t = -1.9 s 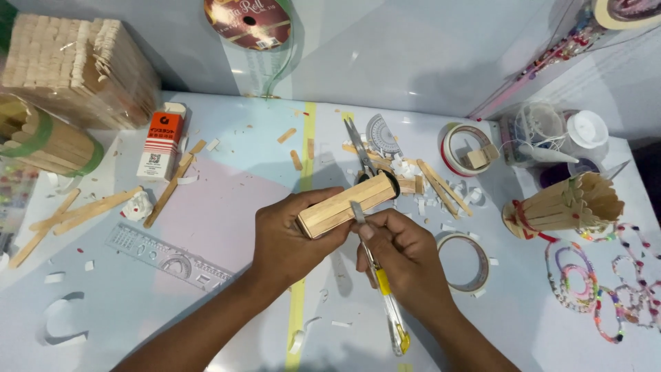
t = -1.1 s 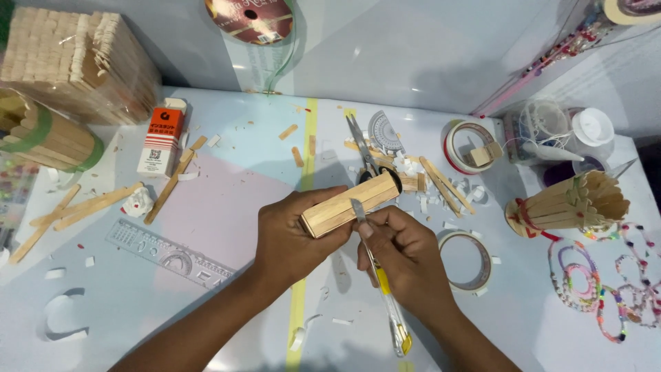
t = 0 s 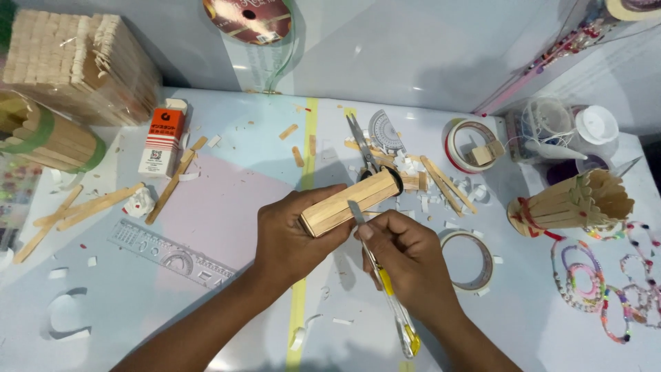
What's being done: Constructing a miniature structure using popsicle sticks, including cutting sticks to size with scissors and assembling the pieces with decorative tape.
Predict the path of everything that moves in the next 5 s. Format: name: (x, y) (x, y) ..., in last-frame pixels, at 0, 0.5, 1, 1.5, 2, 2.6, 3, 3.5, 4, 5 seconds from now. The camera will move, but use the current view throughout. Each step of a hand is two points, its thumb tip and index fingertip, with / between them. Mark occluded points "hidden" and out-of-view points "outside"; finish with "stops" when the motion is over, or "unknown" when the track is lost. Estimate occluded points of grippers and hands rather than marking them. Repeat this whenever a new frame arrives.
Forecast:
popsicle-stick box with red stripes: (349, 204) (346, 200) (338, 210) (337, 197) (337, 188) (338, 191) (340, 192) (341, 194) stops
clear and yellow utility knife: (386, 282) (394, 270) (420, 240) (416, 234) (382, 269) (374, 270) (372, 271) (371, 273) (374, 275) (369, 277)
left hand: (347, 222)/(343, 188) (350, 218)/(341, 186) (334, 199)/(324, 171) (342, 208)/(330, 174) (344, 210)/(333, 174) (344, 211)/(334, 176) (343, 212)/(337, 178) (343, 213)/(338, 180) stops
right hand: (362, 228)/(365, 249) (379, 218)/(367, 231) (421, 195)/(409, 199) (416, 201)/(412, 173) (369, 235)/(364, 203) (367, 241)/(358, 207) (366, 240)/(355, 205) (368, 246)/(353, 208) (363, 243)/(354, 209) (358, 247)/(350, 212)

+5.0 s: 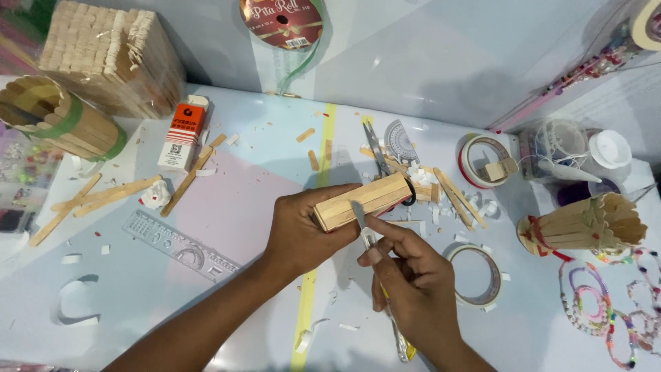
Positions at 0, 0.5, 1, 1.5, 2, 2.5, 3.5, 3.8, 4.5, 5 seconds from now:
popsicle-stick box with red stripes: (362, 203) (363, 202) (363, 202) (364, 203) (365, 202) (368, 196) (376, 192) stops
clear and yellow utility knife: (383, 284) (382, 284) (376, 285) (371, 288) (366, 288) (381, 274) (378, 276) (375, 278) (370, 276) (375, 280)
left hand: (355, 221)/(359, 189) (356, 223)/(360, 188) (350, 223)/(359, 189) (362, 223)/(362, 192) (352, 228)/(360, 184) (344, 221)/(333, 200) (340, 217)/(339, 209) (341, 218)/(338, 214) stops
right hand: (374, 253)/(367, 219) (377, 253)/(368, 220) (371, 258)/(363, 222) (365, 262)/(357, 227) (359, 262)/(352, 227) (378, 245)/(371, 212) (372, 251)/(366, 215) (368, 253)/(363, 217) (365, 250)/(361, 215) (371, 256)/(363, 218)

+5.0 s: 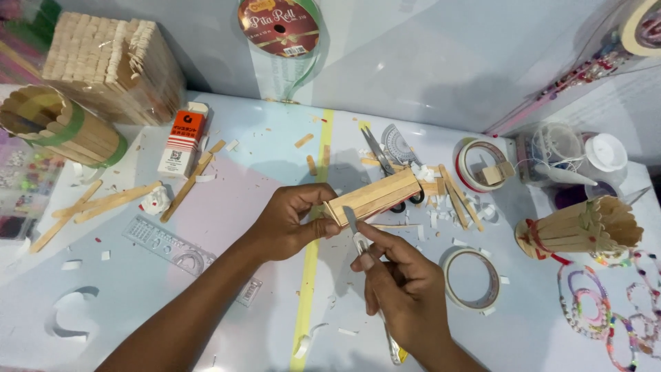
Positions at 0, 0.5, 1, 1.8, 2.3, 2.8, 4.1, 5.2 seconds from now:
popsicle-stick box with red stripes: (373, 197) (371, 194) (358, 184) (314, 190) (326, 181) (319, 208) (312, 186) (332, 169)
clear and yellow utility knife: (374, 285) (370, 284) (387, 276) (405, 249) (406, 241) (377, 247) hidden (369, 240)
left hand: (340, 225)/(341, 219) (341, 225)/(339, 219) (345, 219)/(339, 216) (361, 226)/(362, 234) (372, 249)/(375, 232) (326, 235)/(333, 169) (338, 237)/(268, 143) (308, 213)/(299, 218)
right hand: (369, 261)/(361, 224) (366, 257)/(360, 223) (383, 242)/(376, 209) (387, 225)/(375, 226) (376, 230)/(377, 215) (348, 242)/(344, 224) (346, 255)/(326, 243) (333, 227)/(325, 225)

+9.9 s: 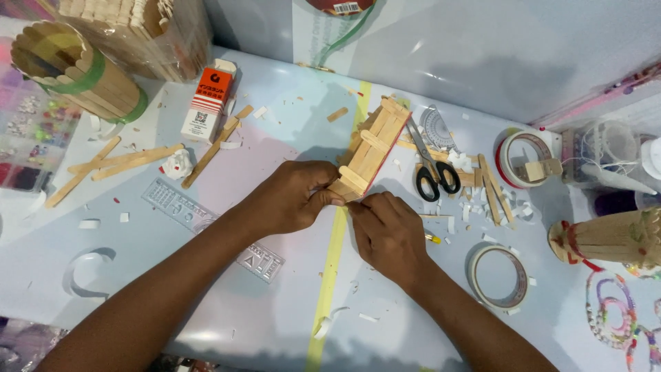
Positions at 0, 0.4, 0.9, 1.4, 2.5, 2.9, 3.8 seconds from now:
popsicle-stick box with red stripes: (372, 149) (372, 148) (371, 146) (333, 150) (390, 195) stops
clear and yellow utility knife: (398, 224) (397, 224) (396, 224) (410, 214) (498, 191) (471, 217) (462, 216)
left hand: (339, 194)/(334, 195) (339, 193)/(335, 195) (337, 190)/(333, 192) (345, 165)/(345, 165) (337, 194)/(359, 194) (352, 201)/(372, 206) (328, 170)/(330, 173)
right hand: (357, 206)/(350, 206) (358, 208)/(350, 207) (354, 214)/(352, 219) (375, 203)/(380, 194) (458, 176)/(479, 149) (442, 192)/(443, 196) (436, 187)/(434, 179)

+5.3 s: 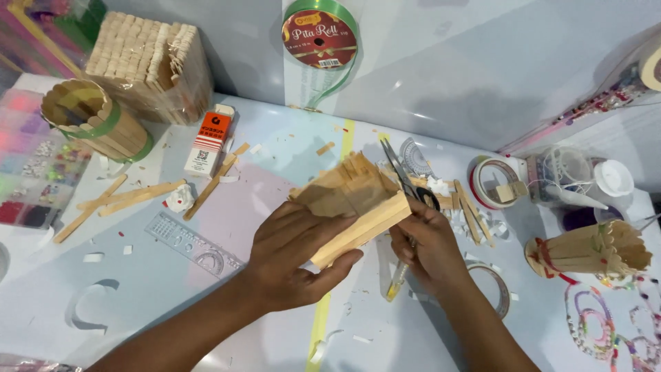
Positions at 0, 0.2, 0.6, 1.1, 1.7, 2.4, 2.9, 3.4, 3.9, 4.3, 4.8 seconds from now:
popsicle-stick box with red stripes: (349, 207) (343, 199) (343, 201) (328, 214) (328, 197) (340, 195) stops
clear and yellow utility knife: (406, 253) (406, 246) (405, 252) (408, 237) (373, 230) (361, 247) (360, 251) (359, 249) (358, 245) (361, 245) (354, 248)
left hand: (357, 244)/(350, 221) (357, 241)/(353, 220) (374, 266)/(374, 230) (331, 237)/(346, 161) (325, 202)/(364, 153) (327, 207)/(357, 160) (330, 209)/(361, 164) (328, 209)/(361, 166) (328, 209)/(360, 164) (327, 205)/(358, 150) (321, 206)/(358, 150)
right hand: (391, 213)/(377, 203) (401, 222)/(402, 184) (397, 224)/(401, 187) (389, 231)/(385, 201) (368, 232)/(366, 205) (351, 231)/(351, 225) (349, 231)/(349, 226) (349, 229)/(347, 226) (350, 227)/(349, 227) (352, 225)/(351, 226) (347, 227)/(345, 227)

